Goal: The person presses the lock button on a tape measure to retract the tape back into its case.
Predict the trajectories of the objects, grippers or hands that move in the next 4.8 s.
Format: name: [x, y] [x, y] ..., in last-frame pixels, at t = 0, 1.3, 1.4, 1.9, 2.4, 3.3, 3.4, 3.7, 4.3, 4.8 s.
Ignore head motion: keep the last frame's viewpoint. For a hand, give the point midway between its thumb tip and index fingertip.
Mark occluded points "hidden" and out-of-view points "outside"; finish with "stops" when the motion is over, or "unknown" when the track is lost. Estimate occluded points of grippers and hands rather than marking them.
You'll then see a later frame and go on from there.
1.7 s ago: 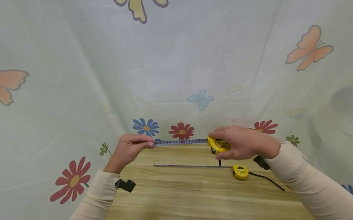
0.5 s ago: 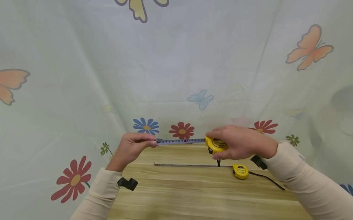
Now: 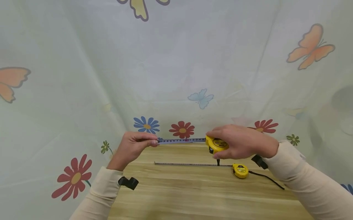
yellow tape measure: [217, 144] [213, 144] [213, 143] [211, 144] [210, 144] [208, 144] [207, 144] [206, 145] stops
right hand: [205, 147] [201, 147] [201, 147] [200, 148] [199, 148] [196, 149] [196, 149] [195, 149] stops

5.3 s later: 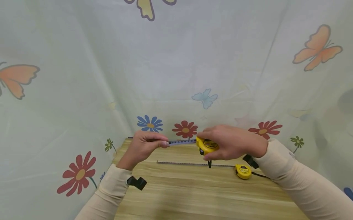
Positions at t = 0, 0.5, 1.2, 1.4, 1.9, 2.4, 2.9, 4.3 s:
left hand: [165, 142] [165, 142] [166, 142] [166, 142] [166, 142] [168, 142] [171, 142] [172, 140]

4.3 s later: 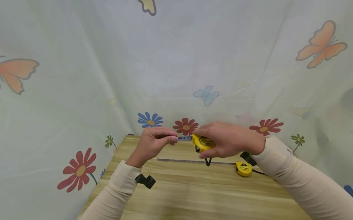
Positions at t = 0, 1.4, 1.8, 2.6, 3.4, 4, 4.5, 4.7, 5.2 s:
yellow tape measure: [204, 143] [197, 144] [196, 144] [185, 144] [174, 181] [169, 194] stops
left hand: [174, 137] [177, 138] [178, 137] [177, 139] [169, 177] [165, 192] [164, 195] [164, 190] [157, 162]
right hand: [193, 149] [185, 150] [182, 148] [176, 147] [166, 181] [162, 194] [162, 194] [167, 188] [199, 163]

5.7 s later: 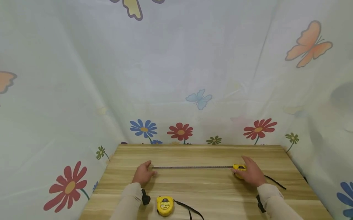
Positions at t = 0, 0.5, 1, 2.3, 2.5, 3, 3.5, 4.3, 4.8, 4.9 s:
yellow tape measure: [240, 170] [240, 171] [242, 170] [255, 158] [255, 155] [254, 153] stops
left hand: [151, 164] [153, 165] [153, 167] [139, 149] [137, 148] [134, 148] stops
right hand: [232, 162] [233, 169] [235, 169] [240, 156] [240, 159] [240, 160] [241, 153] stops

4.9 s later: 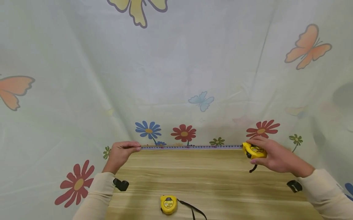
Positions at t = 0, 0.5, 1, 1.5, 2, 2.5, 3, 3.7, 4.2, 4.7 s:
yellow tape measure: [255, 150] [253, 150] [252, 150] [251, 149] [253, 149] [254, 149] [255, 148] [252, 148] [250, 147] [249, 147]
left hand: [138, 146] [139, 146] [140, 145] [141, 145] [144, 144] [145, 143] stops

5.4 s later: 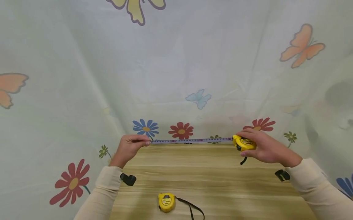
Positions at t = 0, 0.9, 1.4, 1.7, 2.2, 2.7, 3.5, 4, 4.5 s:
yellow tape measure: [244, 144] [243, 143] [240, 141] [238, 140] [238, 141] [238, 142] [236, 141] stops
left hand: [148, 140] [150, 141] [150, 139] [151, 139] [152, 139] [153, 140] [156, 140] [158, 140] [159, 139]
right hand: [232, 144] [231, 144] [228, 142] [226, 141] [225, 141] [226, 142] [224, 142] stops

